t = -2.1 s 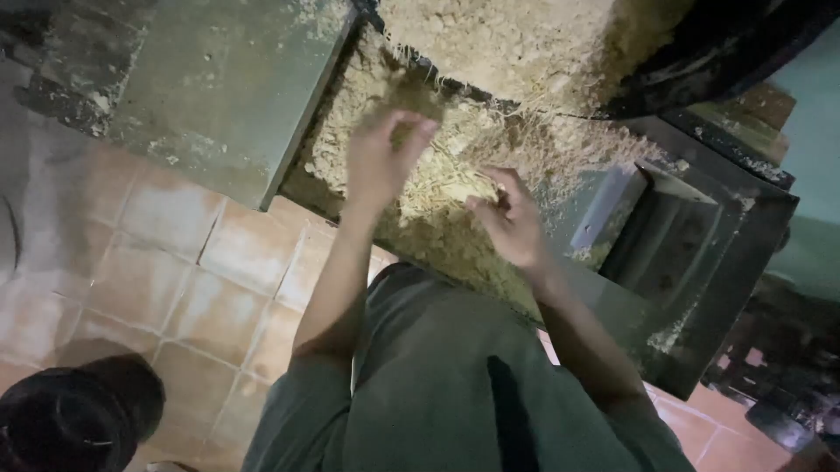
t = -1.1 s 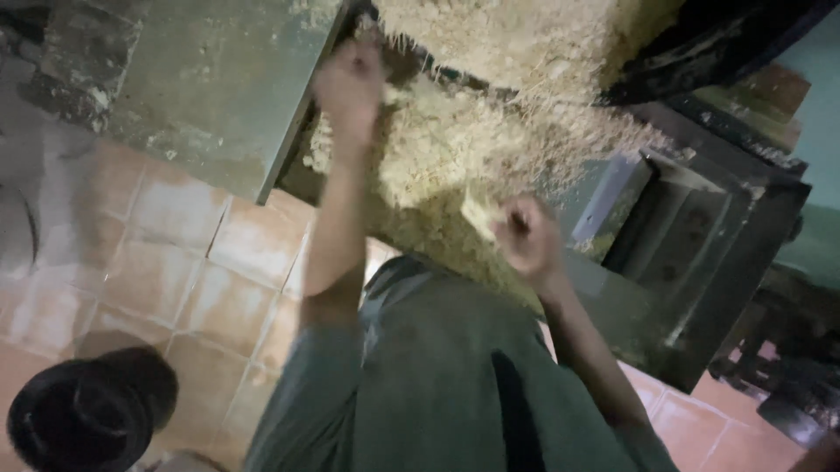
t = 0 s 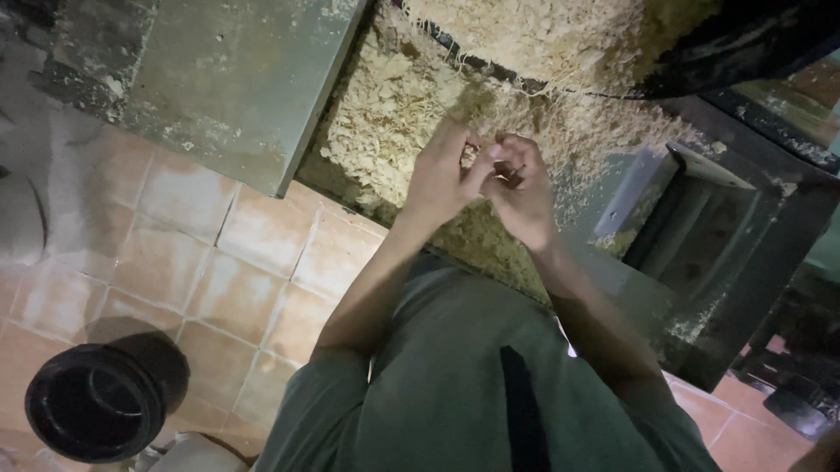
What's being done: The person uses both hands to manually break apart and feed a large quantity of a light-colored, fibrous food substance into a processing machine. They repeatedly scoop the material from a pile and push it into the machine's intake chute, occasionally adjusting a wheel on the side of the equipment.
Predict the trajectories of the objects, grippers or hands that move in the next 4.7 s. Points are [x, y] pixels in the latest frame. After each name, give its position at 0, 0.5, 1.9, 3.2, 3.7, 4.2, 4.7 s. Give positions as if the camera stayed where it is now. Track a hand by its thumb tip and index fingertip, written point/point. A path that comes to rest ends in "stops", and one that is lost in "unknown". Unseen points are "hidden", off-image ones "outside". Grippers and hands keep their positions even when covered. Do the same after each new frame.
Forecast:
clump of stringy dough: [478, 157] [483, 168] [473, 164] [449, 154] [457, 249] [330, 90] [404, 111]
left hand: [500, 148]/[477, 145] [498, 138]/[486, 151] [464, 97]/[469, 92] [458, 113]/[464, 142] [442, 236]/[427, 224] [359, 63]/[346, 88] [399, 111]/[397, 96]
right hand: [487, 181]/[507, 141] [475, 184]/[496, 154] [476, 177]/[482, 166] [434, 159]/[461, 142] [450, 279]/[453, 269] [611, 271]/[596, 280] [475, 155]/[479, 150]

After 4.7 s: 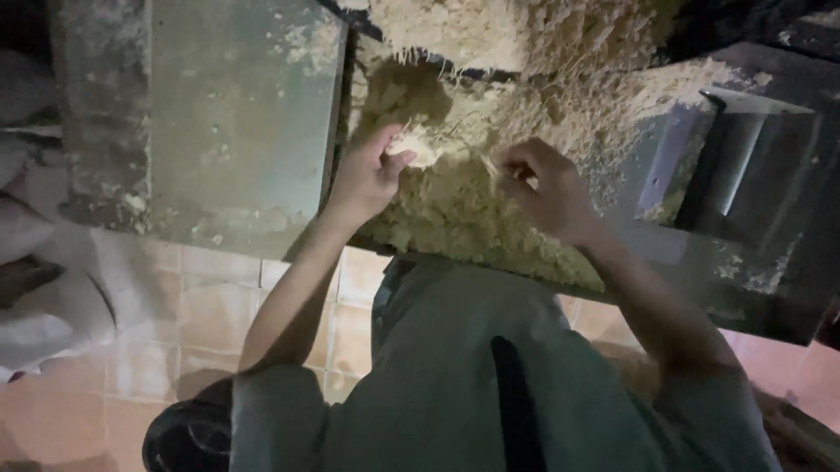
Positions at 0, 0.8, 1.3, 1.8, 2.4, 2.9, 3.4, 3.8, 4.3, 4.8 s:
pile of pale crumbly dough: [472, 151] [494, 167] [497, 150] [520, 160] [531, 167] [534, 163] [498, 123] [497, 108] [502, 106] [502, 149]
left hand: [411, 150]/[403, 129] [397, 172]/[376, 158] [406, 154]/[380, 166] [422, 156]/[392, 156] [415, 170]/[398, 155] [469, 100]/[448, 76] unknown
right hand: [501, 174]/[505, 168] [620, 290]/[604, 250] [549, 240]/[539, 223] [645, 141]/[698, 105] [703, 123]/[741, 87] [674, 155]/[662, 113] outside outside [512, 37]/outside [529, 135]/[540, 81]

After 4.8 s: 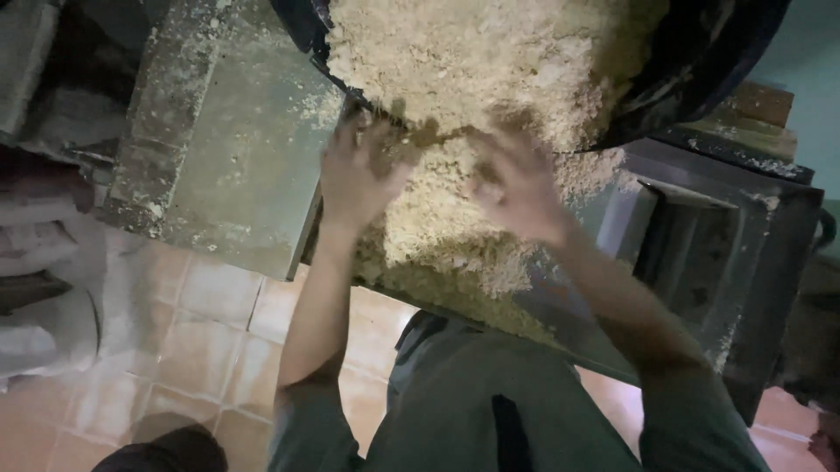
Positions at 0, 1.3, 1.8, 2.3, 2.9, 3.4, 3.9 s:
pile of pale crumbly dough: [446, 190] [454, 197] [454, 194] [463, 175] [468, 163] [446, 202] [446, 203]
left hand: [416, 151]/[392, 109] [382, 114]/[393, 116] unknown
right hand: [464, 179]/[472, 139] [516, 211]/[523, 183] [522, 187]/[523, 175] [431, 83]/[428, 74] [475, 131]/[474, 121] [485, 193]/[486, 179] [481, 217]/[484, 206]

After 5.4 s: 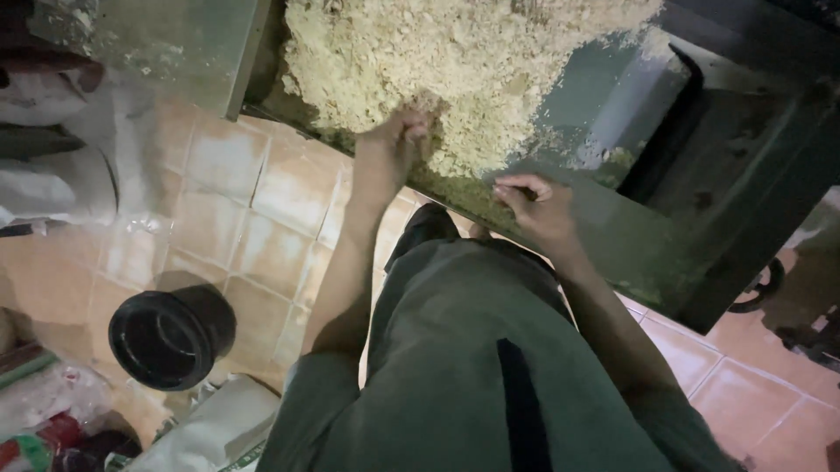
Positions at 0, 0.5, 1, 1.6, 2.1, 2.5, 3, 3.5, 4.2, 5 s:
pile of pale crumbly dough: [453, 66] [427, 62] [427, 62] [427, 62] [432, 44] [437, 28] [424, 23] [424, 23] [425, 73] [423, 83]
left hand: [431, 134]/[428, 131] [450, 160]/[451, 150] [388, 132]/[400, 125] [354, 283]/[358, 277] [408, 360]/[404, 363] [324, 253]/[324, 249] [382, 73]/[331, 9] [411, 50]/outside outside [333, 16]/outside
right hand: [498, 188]/[495, 184] [479, 157]/[481, 151] [428, 80]/[418, 74] [396, 131]/[393, 123] unknown

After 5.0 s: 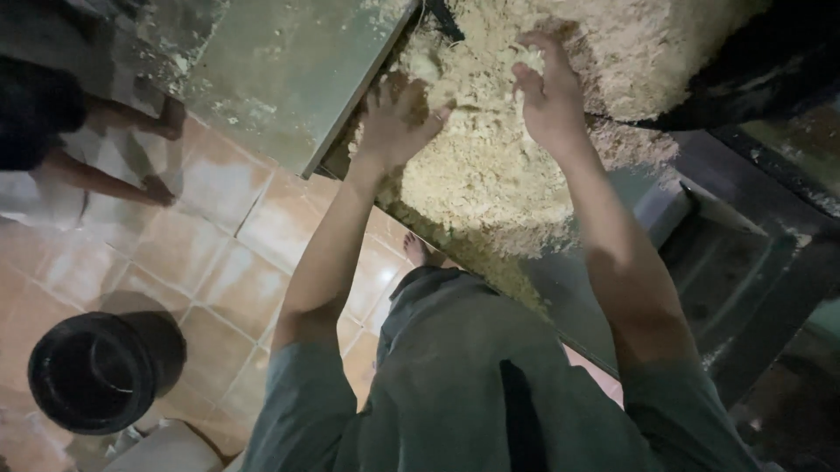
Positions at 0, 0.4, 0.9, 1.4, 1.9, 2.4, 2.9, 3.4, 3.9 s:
pile of pale crumbly dough: [479, 164] [455, 150] [467, 154] [476, 171] [489, 152] [481, 141] [466, 165] [463, 169] [473, 158]
left hand: [445, 107]/[423, 81] [419, 137]/[415, 88] [423, 90]/[392, 51] [448, 68]/[437, 113] [464, 123]/[421, 72] [440, 112]/[411, 92] [434, 108]/[428, 87] [430, 107]/[429, 63] [459, 79]/[460, 63]
right hand: [523, 63]/[522, 37] [451, 176]/[466, 90] [486, 111]/[497, 88] [482, 129]/[497, 77] [533, 205]/[593, 140] [528, 191]/[567, 118] [447, 95]/[453, 54] [437, 114]/[426, 73] [462, 103]/[446, 47]

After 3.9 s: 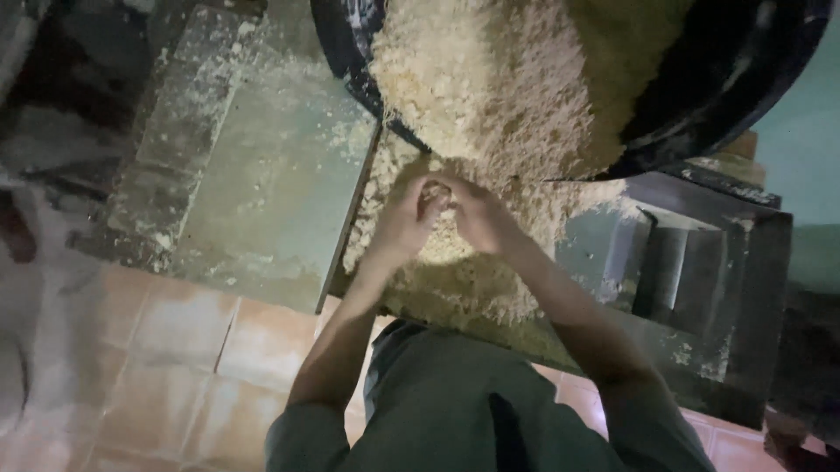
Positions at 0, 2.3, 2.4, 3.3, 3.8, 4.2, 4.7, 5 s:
pile of pale crumbly dough: [466, 243] hidden [496, 181] [481, 236] [482, 217] [472, 230] [494, 215] [486, 189]

